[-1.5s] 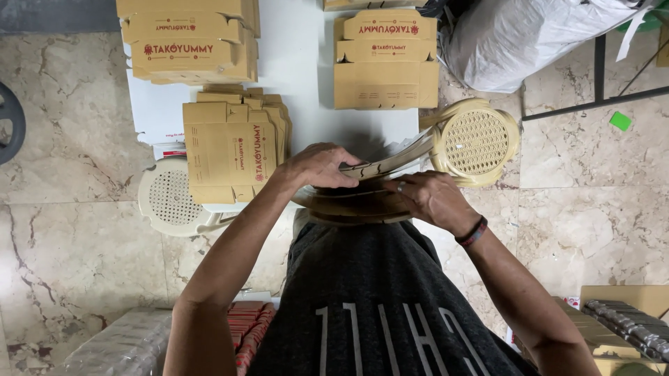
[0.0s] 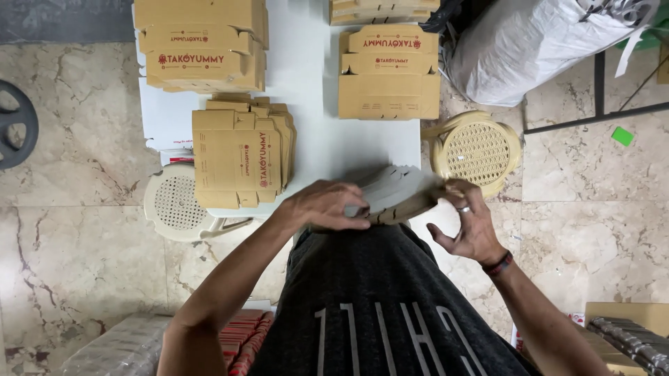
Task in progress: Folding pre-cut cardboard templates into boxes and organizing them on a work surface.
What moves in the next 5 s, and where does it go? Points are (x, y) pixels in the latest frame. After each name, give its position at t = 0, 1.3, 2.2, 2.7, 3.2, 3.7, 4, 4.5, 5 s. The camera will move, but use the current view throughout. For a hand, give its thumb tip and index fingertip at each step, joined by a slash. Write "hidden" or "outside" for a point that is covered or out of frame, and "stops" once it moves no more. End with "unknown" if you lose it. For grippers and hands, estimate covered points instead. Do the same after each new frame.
stack of brown TAKOYUMMY cardboard templates: (392, 198) (372, 186) (374, 183) (382, 181) (382, 162) (392, 85) (390, 79) (392, 68) (390, 74)
left hand: (372, 229)/(366, 209) (332, 199)/(301, 165) (343, 179)/(326, 161) (342, 190)/(316, 157) (347, 172)/(327, 149) (363, 73)/(344, 65) (362, 59)/(340, 56) (423, 21)/(415, 6) (422, 19)/(398, 40)
right hand: (428, 224)/(437, 193) (410, 190)/(421, 160) (416, 167)/(425, 153) (429, 184)/(445, 156) (432, 161)/(435, 153) (444, 50)/(449, 56) (439, 50)/(443, 56) (452, 120)/(425, 124) (410, 91)/(391, 109)

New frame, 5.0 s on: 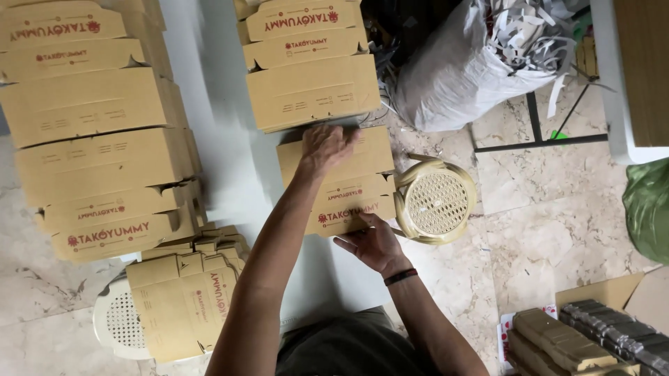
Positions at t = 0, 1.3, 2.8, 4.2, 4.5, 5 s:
stack of brown TAKOYUMMY cardboard templates: (185, 305) (208, 289) (177, 374) (326, 327) (329, 323) (328, 330)
left hand: (360, 132)/(340, 144) (182, 291)/(164, 278) (191, 366)/(149, 329) (298, 322)/(267, 298) (297, 320)/(273, 297) (297, 321)/(278, 304)
right hand: (363, 211)/(346, 220) (234, 285)/(256, 273) outside (357, 333)/(388, 296) (368, 331)/(387, 294) (381, 329)/(380, 330)

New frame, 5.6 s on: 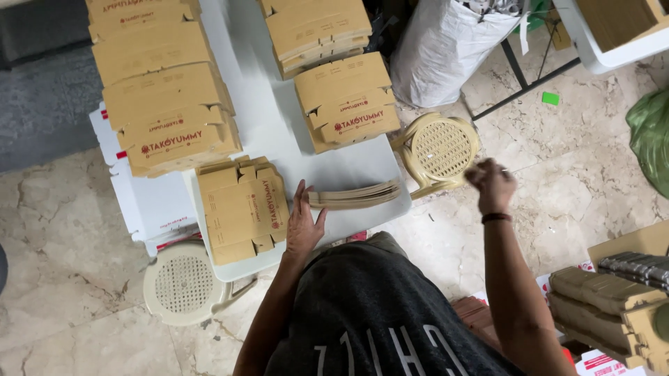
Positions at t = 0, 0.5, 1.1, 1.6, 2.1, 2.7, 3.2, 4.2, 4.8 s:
stack of brown TAKOYUMMY cardboard templates: (354, 195) (355, 194) (339, 198) (338, 195) (298, 249) (253, 329) (239, 355) (319, 362) (322, 371)
left hand: (326, 207)/(313, 186) (327, 206)/(312, 185) (329, 203)/(312, 188) (331, 199)/(327, 210) (276, 243)/(273, 244) (178, 294)/(172, 269) (151, 272)/(172, 301) (196, 283)/(220, 315) (205, 290)/(235, 320)
right hand: (487, 158)/(483, 166) (421, 169)/(408, 155) (351, 206)/(370, 193) (360, 185)/(384, 200) (298, 194)/(306, 156) (212, 287)/(246, 265) (176, 348)/(189, 316) outside/(382, 360) outside/(353, 359)

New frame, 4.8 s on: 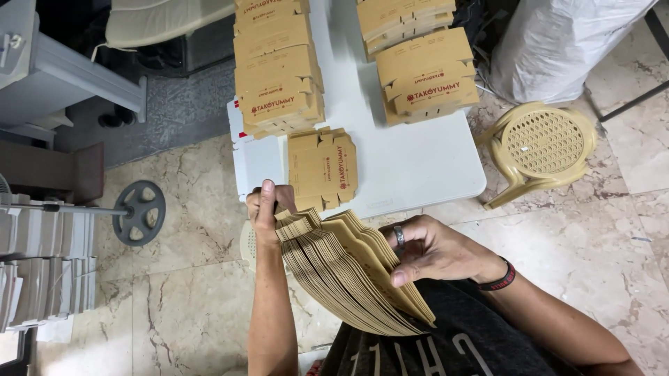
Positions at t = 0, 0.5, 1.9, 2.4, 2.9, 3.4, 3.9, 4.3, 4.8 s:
stack of brown TAKOYUMMY cardboard templates: (347, 269) (343, 268) (328, 256) (331, 242) (335, 244) (327, 246) (322, 239) (330, 235) (346, 227)
left hand: (268, 183)/(287, 219) (266, 177)/(290, 211) (259, 171)/(273, 203) (261, 170)/(275, 201) (264, 171)/(279, 204) (265, 170)/(275, 202) (265, 162)/(276, 194) (265, 163)/(279, 193) (277, 159)/(287, 191)
right hand: (391, 281)/(375, 264) (387, 285)/(364, 252) (368, 243)/(359, 200) (347, 269)/(348, 256) (359, 270)/(342, 244) (350, 264)/(332, 233) (333, 268)/(328, 236) (348, 261)/(332, 226) (372, 223)/(355, 185)

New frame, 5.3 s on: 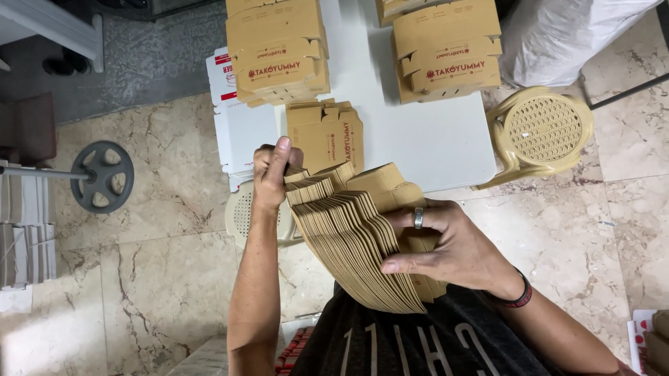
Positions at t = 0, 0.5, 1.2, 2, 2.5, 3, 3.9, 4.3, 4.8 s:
stack of brown TAKOYUMMY cardboard templates: (355, 235) (349, 240) (366, 239) (362, 241) (365, 244) (374, 247) (364, 249) (356, 251) (359, 244)
left hand: (285, 141)/(292, 180) (277, 146)/(283, 184) (289, 149)/(295, 187) (287, 151)/(292, 189) (290, 150)/(299, 187) (294, 152)/(299, 191) (286, 152)/(296, 190) (280, 154)/(292, 190) (283, 154)/(269, 190)
right hand: (384, 270)/(374, 227) (378, 278)/(364, 231) (397, 278)/(384, 232) (410, 237)/(382, 216) (387, 282)/(377, 230) (403, 286)/(389, 235) (383, 290)/(383, 267) (375, 288)/(366, 259) (387, 263)/(371, 225)

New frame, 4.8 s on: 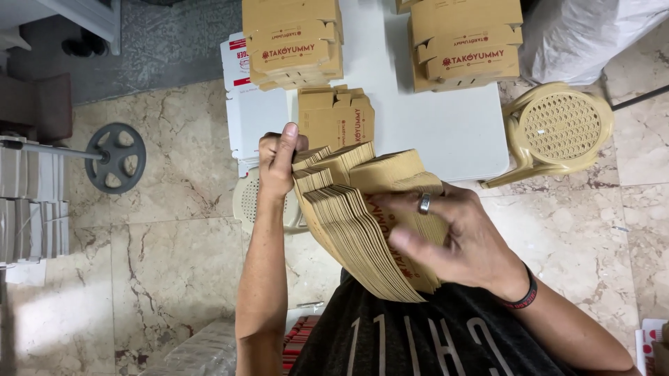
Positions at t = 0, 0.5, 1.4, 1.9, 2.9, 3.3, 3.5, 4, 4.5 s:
right hand: (393, 236)/(379, 200) (378, 275)/(374, 212) (415, 201)/(389, 174) (382, 265)/(380, 181) (387, 232)/(384, 173) (390, 215)/(395, 163) (411, 204)/(376, 186) (380, 264)/(374, 200) (382, 273)/(373, 204)

